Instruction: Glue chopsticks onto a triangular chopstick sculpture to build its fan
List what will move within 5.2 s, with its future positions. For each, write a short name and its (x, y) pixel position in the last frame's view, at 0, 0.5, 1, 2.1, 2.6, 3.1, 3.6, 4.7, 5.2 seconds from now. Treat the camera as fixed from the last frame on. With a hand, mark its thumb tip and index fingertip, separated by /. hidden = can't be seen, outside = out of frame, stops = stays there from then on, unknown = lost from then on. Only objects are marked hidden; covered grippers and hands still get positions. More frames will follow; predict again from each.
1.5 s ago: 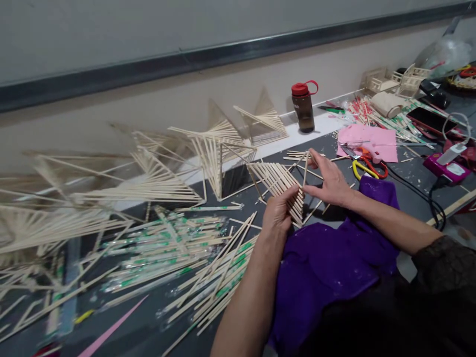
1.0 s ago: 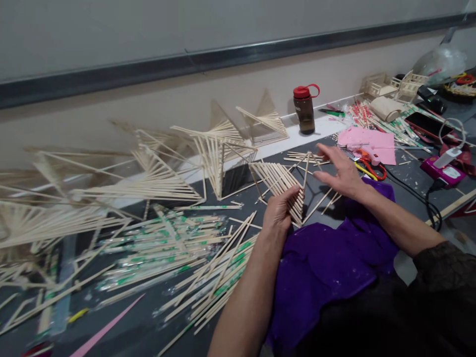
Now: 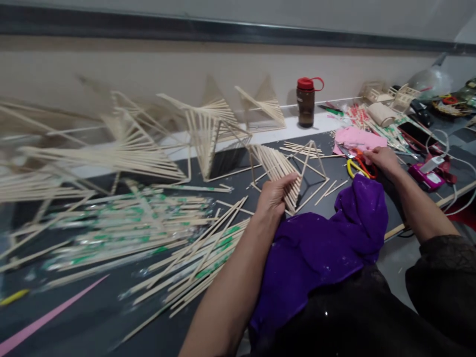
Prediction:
pink hot glue gun: (362, 150) (374, 130) (347, 159) (342, 185) (339, 185) (336, 186) (334, 188) (334, 190) (367, 132)
right hand: (365, 155)/(369, 162) (378, 145)/(378, 143) (353, 188)/(351, 175) (339, 205)/(338, 193) (337, 204)/(333, 187) (339, 206)/(334, 181) (337, 204)/(329, 181) (337, 207)/(331, 187) (360, 144)/(364, 145)

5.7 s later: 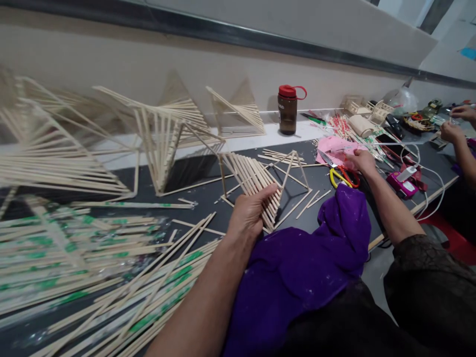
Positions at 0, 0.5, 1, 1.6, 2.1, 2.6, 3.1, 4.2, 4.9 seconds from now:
right hand: (346, 153)/(352, 161) (304, 179)/(307, 184) (278, 184)/(287, 192) (278, 188)/(284, 192) (278, 189)/(281, 190) (278, 187)/(285, 193) (279, 190)/(282, 193) (281, 191)/(283, 196) (286, 189)/(289, 196)

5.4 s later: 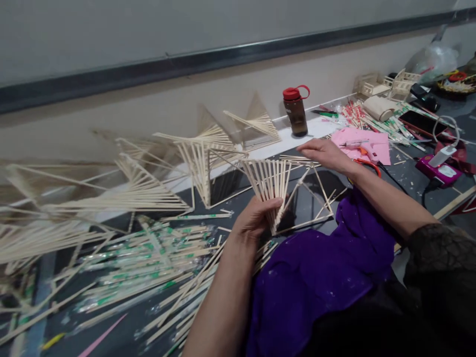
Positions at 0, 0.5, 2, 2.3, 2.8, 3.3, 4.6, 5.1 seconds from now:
left hand: (285, 204)/(284, 197) (280, 209)/(277, 207) (285, 209)/(283, 206) stops
right hand: (303, 153)/(298, 156) (295, 173)/(290, 175) (295, 172)/(299, 179) (296, 173)/(298, 179) (296, 171)/(303, 179) (296, 173)/(297, 176) (297, 174)/(297, 179) (295, 169)/(300, 180)

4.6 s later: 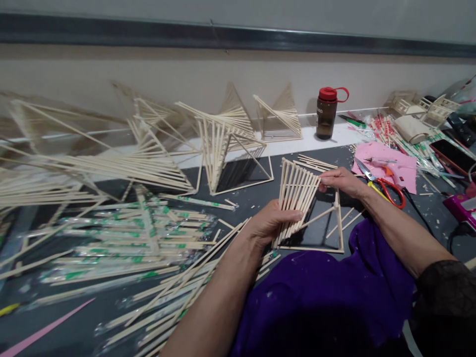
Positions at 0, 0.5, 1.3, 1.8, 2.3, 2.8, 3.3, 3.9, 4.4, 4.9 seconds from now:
triangular chopstick fan sculpture: (306, 201) (306, 202) (306, 202) (307, 202) (308, 200) (307, 195) (304, 190) (299, 195) stops
left hand: (305, 219)/(301, 214) (306, 220)/(302, 215) (308, 220)/(306, 212) (308, 219)/(307, 211) (308, 217)/(307, 210) (311, 197)/(306, 196) (298, 190)/(295, 184) (303, 199)/(297, 195) stops
right hand: (320, 183)/(317, 188) (320, 177)/(320, 189) (319, 177)/(326, 190) (320, 177)/(326, 189) (319, 178)/(327, 191) (323, 171)/(329, 185) (322, 169)/(326, 182) (317, 175)/(323, 187) (316, 172)/(316, 185) (327, 158)/(323, 167)

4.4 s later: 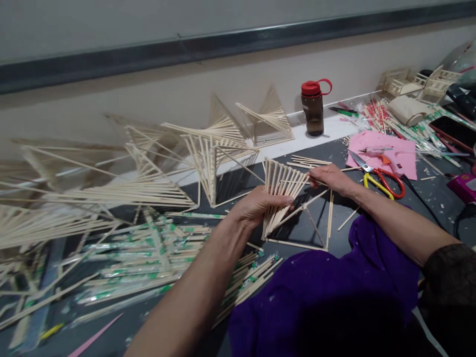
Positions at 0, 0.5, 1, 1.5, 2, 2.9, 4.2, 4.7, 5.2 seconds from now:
triangular chopstick fan sculpture: (292, 195) (290, 196) (289, 201) (287, 207) (280, 208) (272, 194) (273, 194) (272, 194) (268, 195)
pink hot glue gun: (382, 154) (382, 154) (382, 154) (389, 154) (395, 142) (316, 126) (319, 138) (317, 139) (361, 110)
left hand: (296, 203)/(288, 200) (296, 202)/(287, 200) (300, 211)/(285, 212) (296, 216)/(285, 220) (293, 217)/(283, 211) (277, 203)/(273, 203) (277, 203)/(274, 202) (278, 202)/(273, 201) (279, 201)/(271, 198)
right hand: (307, 171)/(310, 184) (316, 156)/(314, 165) (408, 149)/(410, 142) (390, 159)/(399, 165) (396, 151)/(397, 157) (331, 143)/(329, 149) (327, 152)/(323, 148) (326, 153)/(328, 153) (362, 116)/(373, 127)

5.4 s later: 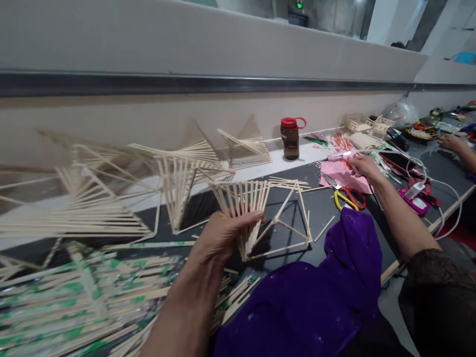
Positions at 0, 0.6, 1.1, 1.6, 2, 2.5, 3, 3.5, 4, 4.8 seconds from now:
triangular chopstick fan sculpture: (257, 212) (264, 214) (262, 214) (263, 215) (264, 219) stops
pink hot glue gun: (345, 158) (346, 169) (345, 173) stops
left hand: (267, 216)/(259, 213) (273, 218)/(264, 214) (272, 218)/(262, 215) (272, 219)/(264, 215) (270, 224)/(262, 223) stops
right hand: (346, 158)/(349, 165) (347, 168)/(347, 174) (356, 181)/(355, 179) (357, 186)/(357, 186) (310, 183)/(300, 180) (283, 199)/(279, 201) (280, 200)/(278, 203) stops

